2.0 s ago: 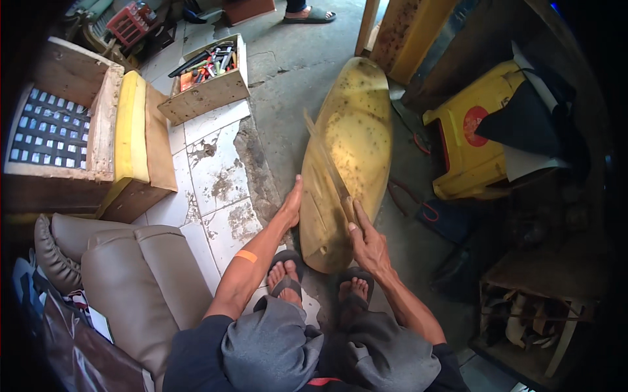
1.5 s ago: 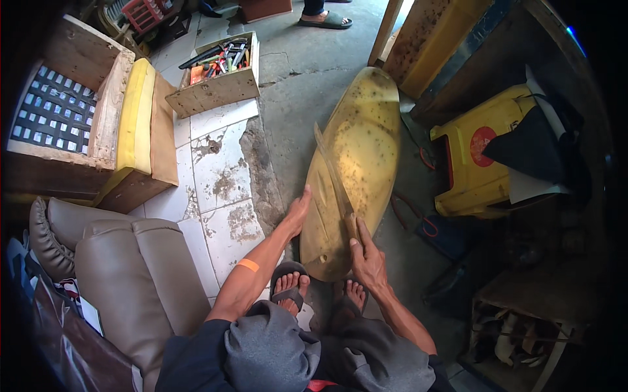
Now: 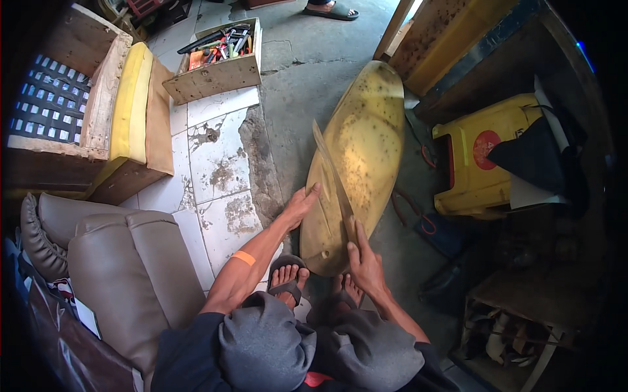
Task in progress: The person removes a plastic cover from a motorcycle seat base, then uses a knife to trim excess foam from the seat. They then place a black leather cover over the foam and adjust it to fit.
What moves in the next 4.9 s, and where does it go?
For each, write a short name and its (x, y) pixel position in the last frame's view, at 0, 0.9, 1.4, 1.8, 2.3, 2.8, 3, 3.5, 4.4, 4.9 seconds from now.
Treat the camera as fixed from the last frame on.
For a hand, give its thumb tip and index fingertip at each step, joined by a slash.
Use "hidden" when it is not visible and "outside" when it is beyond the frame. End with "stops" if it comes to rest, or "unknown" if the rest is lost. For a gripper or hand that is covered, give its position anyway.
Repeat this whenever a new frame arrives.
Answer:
long knife with wooden handle: (341, 190) (342, 212) (343, 215) (337, 208) (337, 216) (336, 217) (342, 221) (338, 225) (337, 238) (338, 238)
left hand: (318, 186)/(325, 190) (317, 188)/(319, 191) (318, 191)/(321, 193) (319, 195)/(322, 195) (319, 209)/(320, 202) (322, 210)/(320, 201) (323, 212)/(321, 203) (320, 212)/(320, 203) (318, 253)/(315, 224) (321, 254)/(312, 222)
right hand: (354, 245)/(362, 221) (357, 262)/(363, 237) (360, 269)/(365, 244) (358, 266)/(363, 241) (359, 272)/(364, 248) (357, 275)/(362, 250) (360, 280)/(365, 253) (360, 278)/(365, 252) (362, 290)/(366, 263) (365, 294)/(369, 268)

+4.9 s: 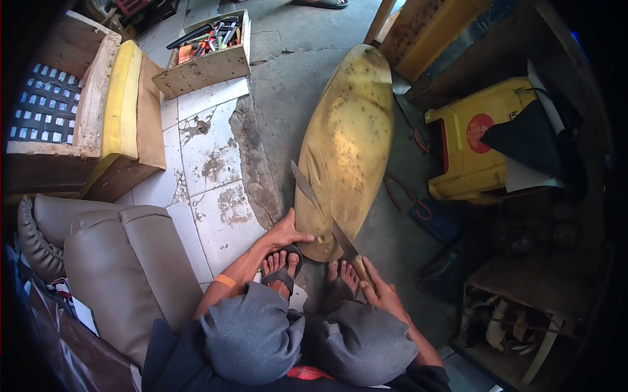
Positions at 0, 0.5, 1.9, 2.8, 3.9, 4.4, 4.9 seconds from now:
yellow foam motorcycle seat: (345, 152) (348, 153) (350, 153) (351, 154) (345, 140) (329, 186) (295, 163)
long knife with wooden handle: (333, 223) (331, 226) (323, 242) (375, 204) (385, 149) (426, 193) (390, 158)
long yellow foam strip: hidden hidden hidden (262, 198) (236, 118) stops
left hand: (316, 241)/(307, 209) (315, 247)/(300, 215) (307, 248)/(304, 228) (283, 225)/(280, 217) (305, 132)/(313, 138) (262, 204)/(269, 219) (203, 155)/(211, 149)
right hand: (362, 280)/(365, 254) (357, 285)/(360, 261) (347, 286)/(349, 262) (365, 268)/(373, 244) (369, 230)/(373, 215) (404, 256)/(415, 246) (380, 233)/(392, 219)

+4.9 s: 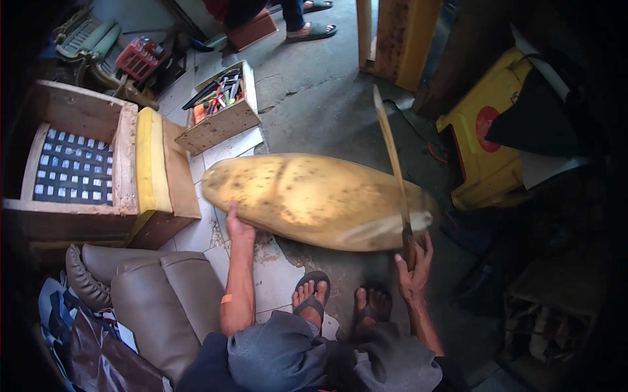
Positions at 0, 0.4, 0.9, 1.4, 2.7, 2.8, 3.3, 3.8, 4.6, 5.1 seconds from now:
yellow foam motorcycle seat: (312, 201) (303, 162) (334, 163) (326, 159) (322, 163) stops
long knife with wooden handle: (399, 180) (376, 184) (346, 198) (294, 223) (288, 229) (280, 220) (284, 233) (279, 225) (278, 226) (273, 222)
left hand: (230, 203)/(238, 197) (274, 216)/(283, 210) (318, 219)/(326, 214) (272, 239)/(266, 235) (271, 228)/(258, 218) (271, 228)/(259, 217) (272, 227)/(259, 216) (272, 229)/(261, 217) (274, 226)/(263, 215) (271, 226)/(258, 217)
right hand: (399, 258)/(410, 242) (381, 263)/(388, 249) (368, 269)/(374, 253) (332, 267)/(333, 242) (314, 265)/(316, 241) (310, 261)/(312, 238) (312, 272)/(312, 246) (307, 265)/(307, 240) (307, 263)/(307, 238) (301, 256)/(302, 233)

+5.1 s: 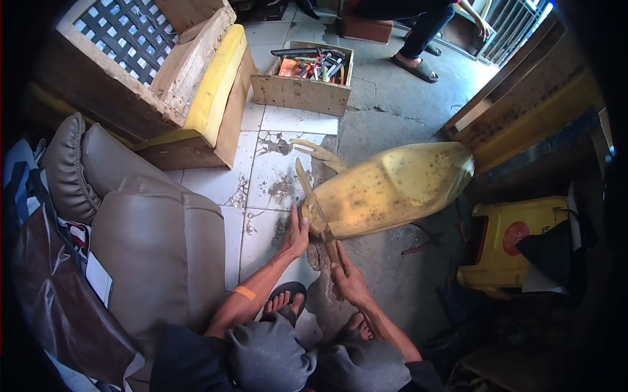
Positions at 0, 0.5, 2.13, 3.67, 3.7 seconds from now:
yellow foam motorcycle seat: (391, 188) (392, 192) (387, 191) (449, 197) (450, 198)
long knife with wooden handle: (320, 218) (338, 262) (295, 232) hidden hidden
left hand: (307, 218)/(294, 201) (379, 200)/(371, 177) (368, 199)/(363, 181) (351, 220)/(333, 160) (347, 222)/(329, 161)
right hand: (334, 263)/(340, 241) (345, 284)/(351, 261) (318, 284)/(323, 261) (308, 229)/(306, 216) (309, 232)/(307, 220)

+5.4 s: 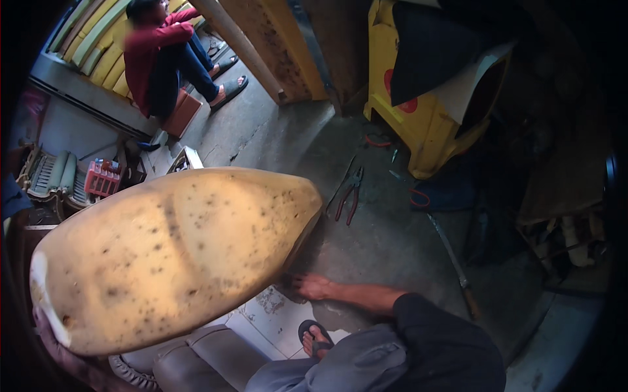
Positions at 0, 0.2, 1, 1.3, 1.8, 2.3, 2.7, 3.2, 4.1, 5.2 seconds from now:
yellow foam motorcycle seat: hidden hidden (167, 321) (170, 283) (304, 230) (317, 233) (303, 217) stops
black leather seat cover: (437, 59) (437, 59) (437, 59) (437, 59) (437, 59) (437, 59) (474, 10) (186, 101) (330, 262) (317, 230)
right hand: (308, 296)/(303, 291) (337, 291)/(333, 287) (287, 295)/(274, 254) (304, 288)/(297, 258) (342, 246)/(343, 231) (413, 69)/(417, 85) unknown

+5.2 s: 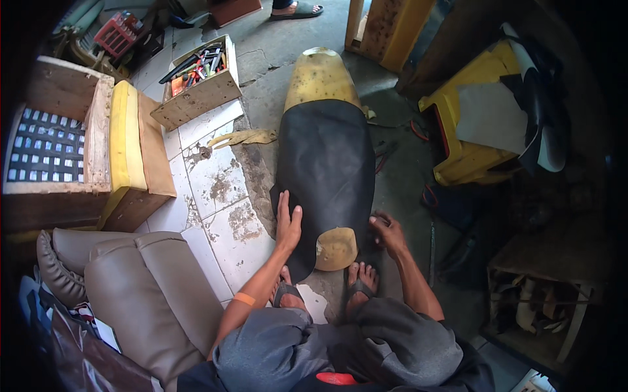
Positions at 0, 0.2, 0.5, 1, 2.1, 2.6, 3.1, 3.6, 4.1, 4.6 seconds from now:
left hand: (298, 207)/(286, 191) (291, 218)/(280, 207) (282, 184)/(275, 182) (280, 163)/(280, 166) (271, 156)/(267, 168) (255, 207)/(249, 192) (266, 243)/(261, 222) (271, 188)/(266, 181) (284, 123)/(277, 121) (285, 118)/(279, 118)
right hand: (371, 220)/(378, 212) (372, 223)/(378, 214) (376, 186)/(381, 178) (373, 162)/(375, 159) (380, 168)/(379, 170) (388, 227)/(390, 218) (376, 239)/(386, 223) (375, 216)/(389, 203) (356, 124)/(363, 118) (359, 123)/(365, 123)

